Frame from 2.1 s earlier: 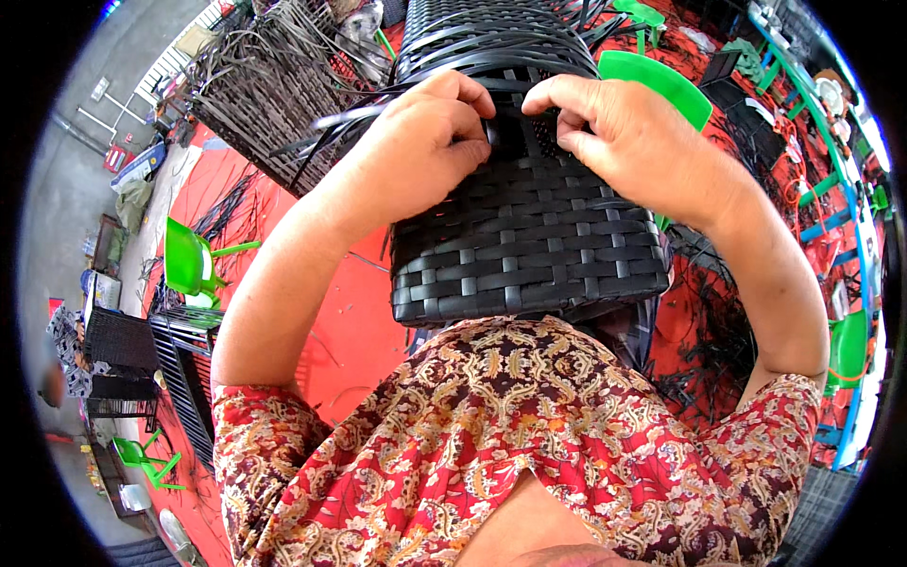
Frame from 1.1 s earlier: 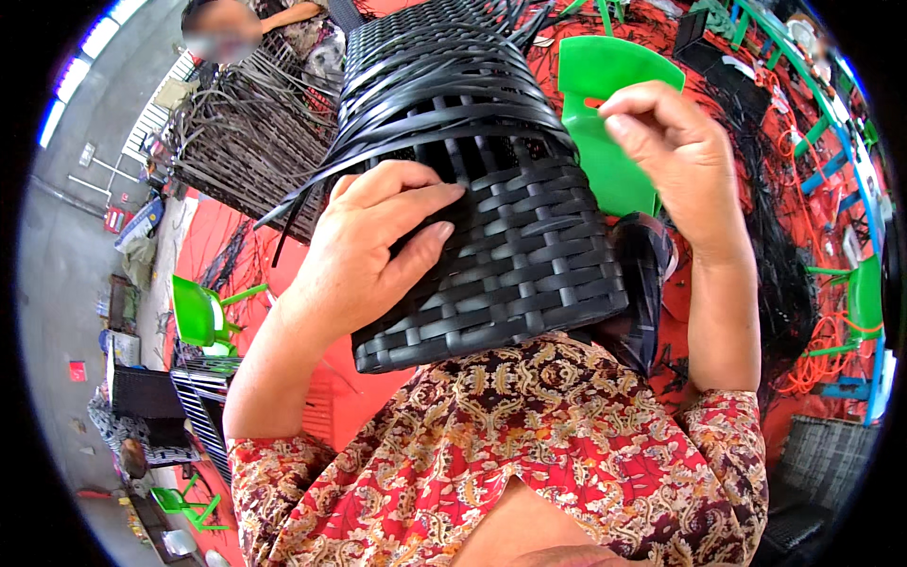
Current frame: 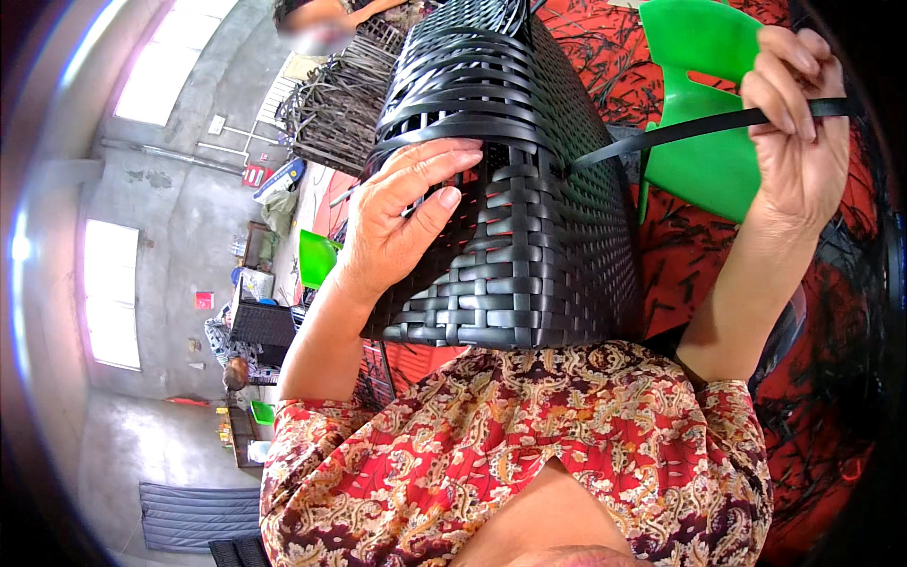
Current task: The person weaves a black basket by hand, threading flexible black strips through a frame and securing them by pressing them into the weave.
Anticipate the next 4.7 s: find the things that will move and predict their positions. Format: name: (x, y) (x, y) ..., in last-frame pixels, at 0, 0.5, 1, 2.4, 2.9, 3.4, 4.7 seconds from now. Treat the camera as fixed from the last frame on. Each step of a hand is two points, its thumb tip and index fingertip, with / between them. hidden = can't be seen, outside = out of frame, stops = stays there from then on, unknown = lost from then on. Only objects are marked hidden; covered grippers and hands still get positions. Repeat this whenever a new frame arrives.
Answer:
black woven basket: (503, 198) (491, 188) (499, 198) (511, 193) (511, 188) (509, 192) (558, 191)
flexible black strip: (701, 126) (696, 139) (666, 164) (630, 182) (642, 127) (634, 139) (592, 127)
left hand: (456, 191)/(471, 157) (477, 122)/(489, 123) (529, 147)/(529, 145) (576, 136)/(559, 151) (569, 131)/(563, 141) (556, 130)/(564, 136) (566, 137)/(563, 124)

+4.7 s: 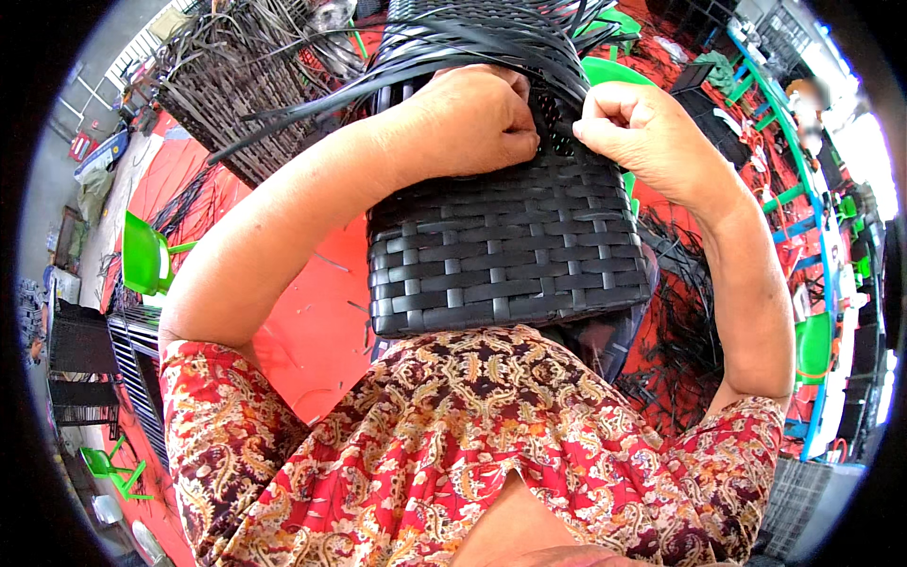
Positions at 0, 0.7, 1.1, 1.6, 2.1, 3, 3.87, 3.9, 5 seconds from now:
black woven basket: (503, 191) (505, 177) (515, 178) (508, 170) (513, 173) (500, 169) (458, 173) (455, 174) (482, 192)
flexible black strip: (560, 142) (545, 114) (525, 135) (505, 100) (490, 127) (502, 129) (421, 112) (418, 113) (467, 143)
left hand: (525, 143)/(518, 130) (536, 106)/(528, 116) (493, 135)/(495, 124) (498, 102)/(492, 108) (453, 130)/(454, 120) (482, 139)/(476, 136) (415, 112)/(423, 112) (410, 115)/(419, 114) (455, 151)/(468, 146)
right hand: (579, 129)/(602, 147) (556, 117)/(565, 130) (537, 130)/(568, 141) (506, 114)/(515, 123) (494, 121)/(529, 141) (515, 135)/(526, 131) (432, 110)/(450, 122) (429, 111)/(448, 125) (472, 128)/(502, 123)

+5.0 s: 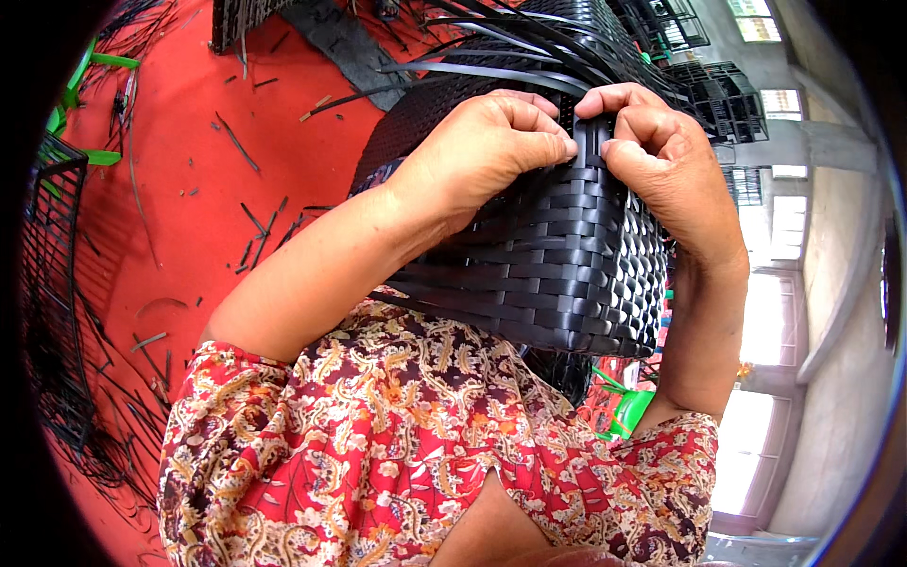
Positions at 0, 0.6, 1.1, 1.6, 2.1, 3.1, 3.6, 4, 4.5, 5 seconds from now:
black woven basket: (567, 198) (536, 191) (520, 209) (534, 211) (556, 237) (514, 174) (603, 184) (564, 169) (614, 180) (613, 192)
flexible black strip: (588, 153) (581, 137) (531, 140) (552, 156) (519, 184) (369, 194) hidden hidden hidden hidden
left hand: (572, 149)/(573, 150) (572, 138)/(569, 142) (520, 134)/(520, 147) (539, 155)/(525, 166) (518, 170)/(529, 161) (353, 192)/(354, 189) (536, 174)/(553, 118) (499, 151)/(509, 117) (595, 121)/(624, 123) (620, 162)/(640, 166)
right hand: (609, 151)/(636, 170) (592, 133)/(614, 139) (551, 139)/(578, 147) (563, 141)/(584, 150) (529, 157)/(547, 157) (703, 271)/(694, 263) (597, 285)/(635, 219) (637, 288)/(652, 268) (634, 215)/(639, 204) (634, 221)/(643, 209)

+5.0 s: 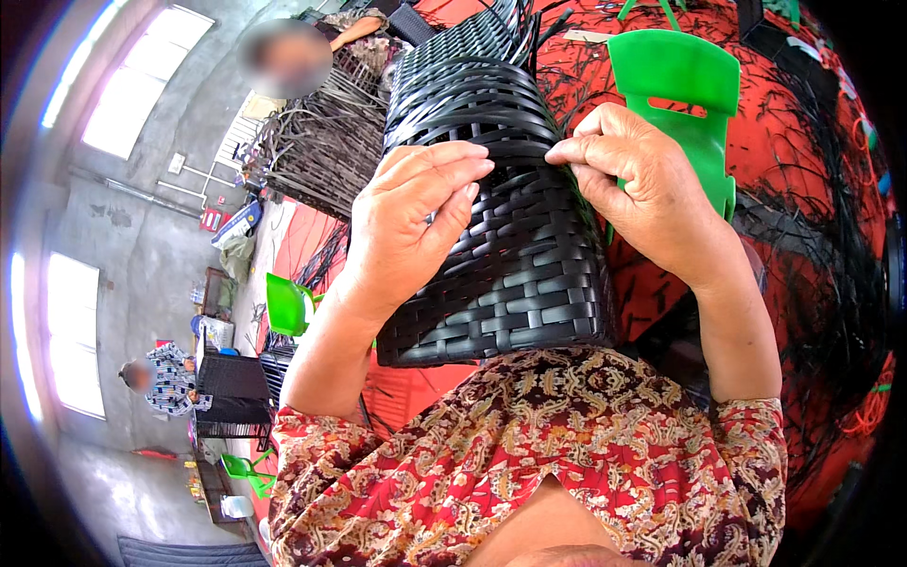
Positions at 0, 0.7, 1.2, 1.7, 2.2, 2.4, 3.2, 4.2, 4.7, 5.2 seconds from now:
black woven basket: (496, 206) (451, 237) (451, 237) (451, 237) (451, 237) (451, 237) (491, 226) (510, 221) (469, 222) (496, 220)
flexible black strip: (524, 160) (236, 355) (558, 130) (566, 125) (570, 122) (578, 146) (588, 155) (552, 156) (503, 138) (507, 169)
left hand: (468, 192)/(483, 168) (283, 236)/(293, 218) (725, 22)/(693, 59) (728, 108)/(695, 116) (657, 101)/(635, 99) (596, 108)/(578, 104) (556, 162)/(554, 155) (537, 166)/(543, 157) (498, 144)/(499, 141) (491, 175)/(498, 166)
right hand: (580, 173)/(563, 160) (659, 131)/(633, 130) (641, 155)/(586, 112) (587, 202)/(579, 156) (584, 251)/(579, 219) (603, 154)/(627, 152) (597, 149)/(620, 152) (549, 150)/(576, 140) (519, 149)/(521, 135) (506, 165)/(521, 153)

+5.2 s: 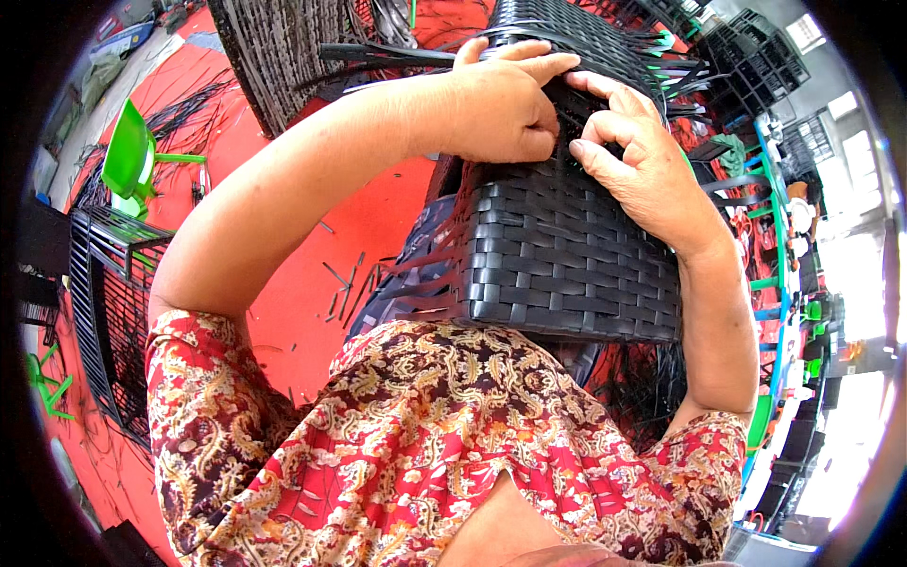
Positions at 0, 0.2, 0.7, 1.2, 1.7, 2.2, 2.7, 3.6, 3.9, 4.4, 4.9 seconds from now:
black woven basket: (553, 191) (550, 190) (537, 185) (538, 182) (521, 187) (475, 206) (531, 208) (562, 180) (562, 180) (535, 178) (558, 181)
flexible black strip: (564, 149) (569, 143) (531, 119) (546, 140) (523, 135) (467, 133) (546, 158) (488, 203) (468, 215) hidden hidden
left hand: (538, 140)/(541, 136) (550, 139)/(547, 137) (509, 119)/(514, 111) (500, 142)/(512, 113) (513, 139)/(509, 123) (422, 138)/(418, 120) (530, 175)/(541, 158) (454, 215)/(451, 213) (436, 242)/(441, 235) (469, 156)/(480, 135) (490, 176)/(496, 150)
right hand: (580, 150)/(596, 152) (581, 147)/(595, 142) (549, 122)/(560, 126) (556, 132)/(571, 150) (531, 127)/(539, 124) (496, 132)/(518, 135) (546, 127)/(572, 138) (713, 122)/(706, 136) (669, 197)/(671, 182) (636, 223)/(638, 178) (625, 255)/(632, 192)

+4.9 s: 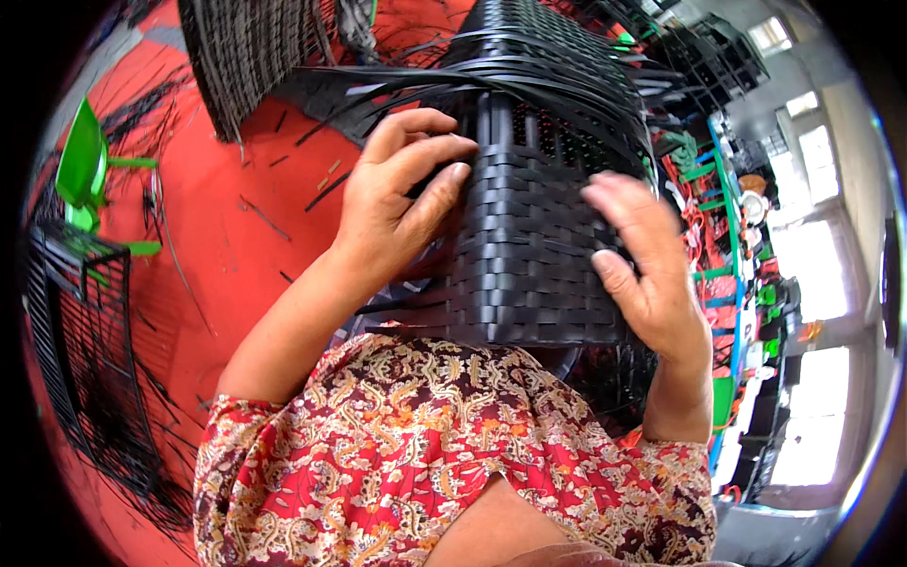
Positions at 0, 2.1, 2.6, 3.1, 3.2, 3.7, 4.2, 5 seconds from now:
black woven basket: (539, 177) (522, 203) (530, 193) (506, 203) (538, 208) (552, 170) stops
flexible black strip: hidden (652, 198) (660, 191) (552, 182) (560, 184) (821, 146) (705, 24) (679, 190)
left hand: (466, 172)/(473, 145) (568, 144)/(565, 130) (574, 175)/(566, 143) (553, 192)/(597, 171) (584, 194)/(620, 177) unknown
right hand: (602, 249)/(608, 188) (743, 259)/(718, 206) (695, 193)/(677, 181) (592, 193)/(602, 190) (604, 191)/(616, 185) (857, 162)/(831, 106) (624, 171)/(626, 149) (714, 171)/(713, 153)

